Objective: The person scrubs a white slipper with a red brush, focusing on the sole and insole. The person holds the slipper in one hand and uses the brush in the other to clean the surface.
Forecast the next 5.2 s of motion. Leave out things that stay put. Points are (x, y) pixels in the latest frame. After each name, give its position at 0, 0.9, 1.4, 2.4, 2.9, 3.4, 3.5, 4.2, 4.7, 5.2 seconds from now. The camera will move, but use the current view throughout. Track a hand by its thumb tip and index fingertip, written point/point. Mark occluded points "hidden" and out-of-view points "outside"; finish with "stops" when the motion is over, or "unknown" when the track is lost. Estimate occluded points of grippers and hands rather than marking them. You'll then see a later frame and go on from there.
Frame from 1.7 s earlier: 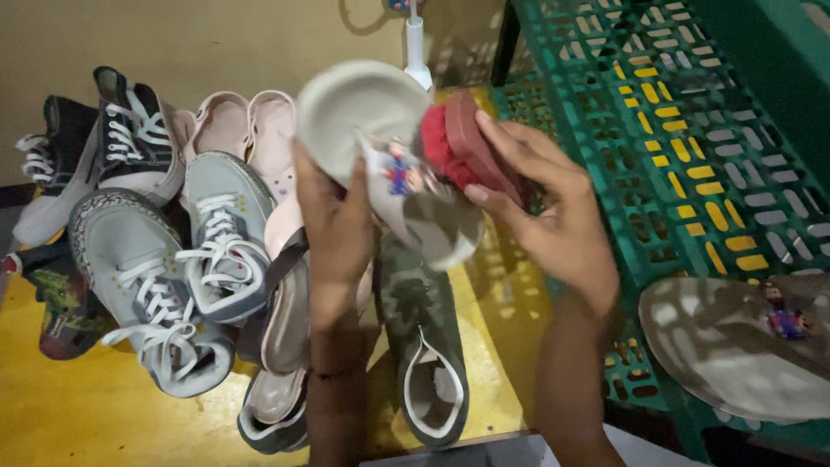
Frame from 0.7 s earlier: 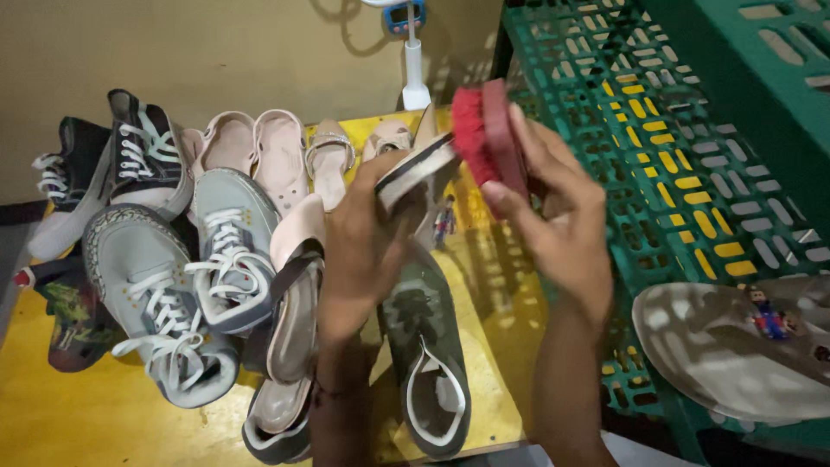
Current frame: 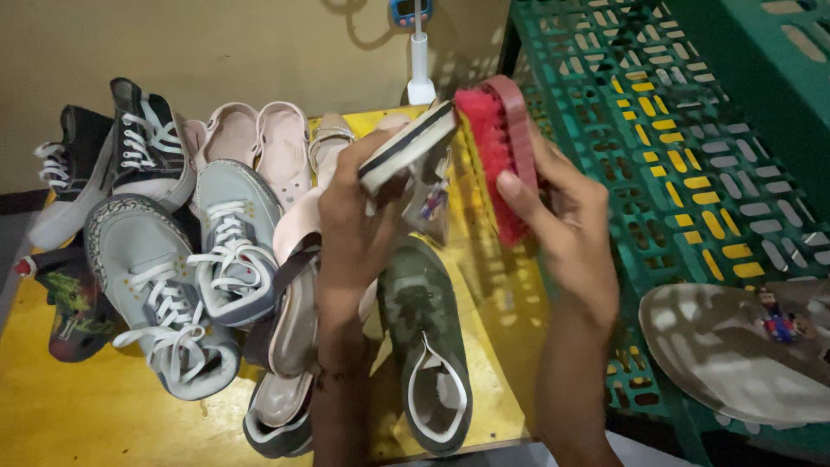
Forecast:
white flip-flop slipper: (412, 161) (387, 172) (351, 159) (421, 199) (391, 153) (421, 197) (417, 191) (428, 209) (433, 216) (405, 203)
red scrub brush: (497, 156) (488, 177) (458, 176) (475, 155) (475, 168) (497, 177) (493, 172) (504, 163) (516, 170) (480, 199)
left hand: (404, 180)/(384, 136) (346, 151)/(329, 121) (315, 154)/(292, 136) (398, 205)/(404, 187) (335, 169)/(364, 141) (407, 202)/(401, 174) (400, 185)/(399, 170) (420, 197)/(414, 177) (427, 203)/(419, 179) (399, 190)/(391, 183)
right hand: (499, 179)/(509, 119) (487, 204)/(496, 138) (459, 219)/(459, 149) (468, 178)/(499, 113) (474, 176)/(482, 118) (498, 186)/(513, 124) (495, 190)/(513, 120) (491, 178)/(511, 114) (507, 183)/(518, 126) (477, 230)/(471, 182)

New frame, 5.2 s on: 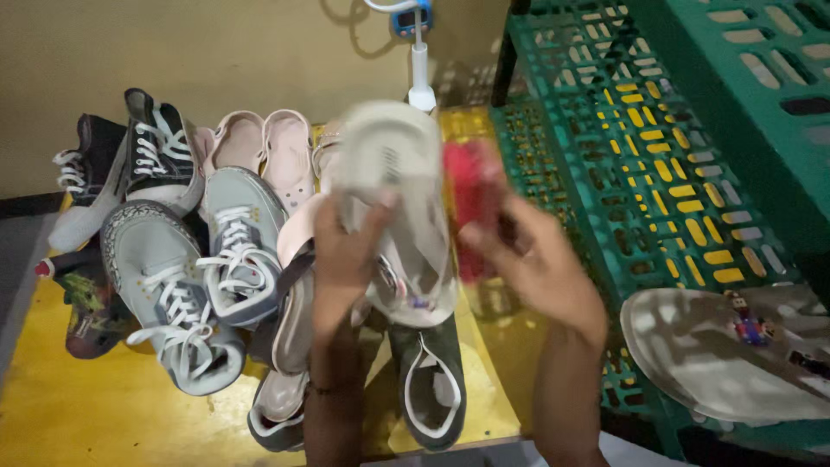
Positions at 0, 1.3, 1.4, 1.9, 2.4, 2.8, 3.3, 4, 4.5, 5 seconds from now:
white flip-flop slipper: (402, 211) (395, 203) (395, 171) (406, 180) (415, 206) (421, 215) (413, 228) (414, 229) (417, 236) (410, 210)
red scrub brush: (472, 208) (471, 209) (458, 209) (448, 191) (462, 160) (427, 218) (447, 180) (449, 202) (449, 198) (461, 176)
left hand: (396, 199)/(389, 192) (399, 204)/(363, 190) (393, 200)/(352, 188) (425, 217)/(372, 176) (423, 219)/(381, 211) (424, 237)/(390, 191) (422, 224)/(385, 195) (422, 224)/(382, 199) (407, 211)/(386, 199) (389, 197)/(377, 195)
right hand: (469, 237)/(464, 192) (467, 239)/(475, 174) (462, 246)/(481, 166) (448, 226)/(485, 162) (452, 195)/(484, 143) (430, 252)/(418, 199) (444, 225)/(457, 171) (448, 237)/(438, 184) (457, 238)/(445, 188) (465, 216)/(468, 154)

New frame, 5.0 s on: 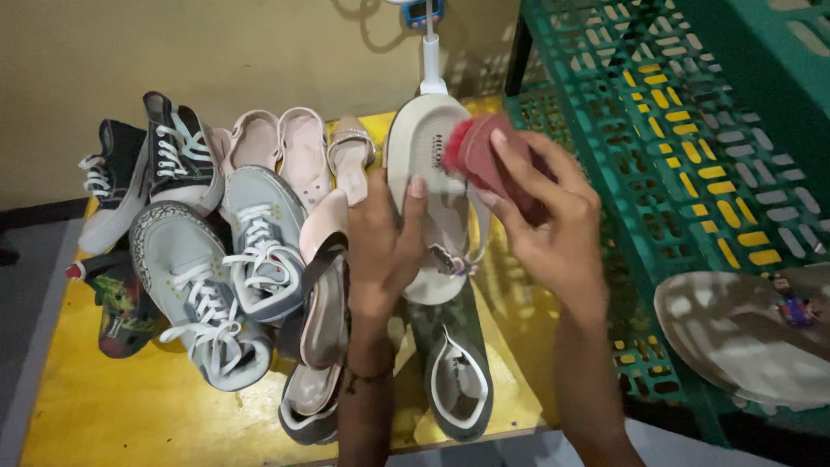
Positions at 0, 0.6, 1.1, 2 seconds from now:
white flip-flop slipper: (436, 198) (437, 209) (432, 208) (435, 229)
red scrub brush: (490, 161) (489, 156) (467, 218) (483, 182)
left hand: (415, 185)/(403, 185) (422, 185)/(402, 198) (419, 180)/(408, 194) (430, 190)/(403, 211)
right hand: (494, 202)/(499, 137) (495, 201)/(492, 146) (483, 251)/(451, 208) (487, 221)/(480, 163)

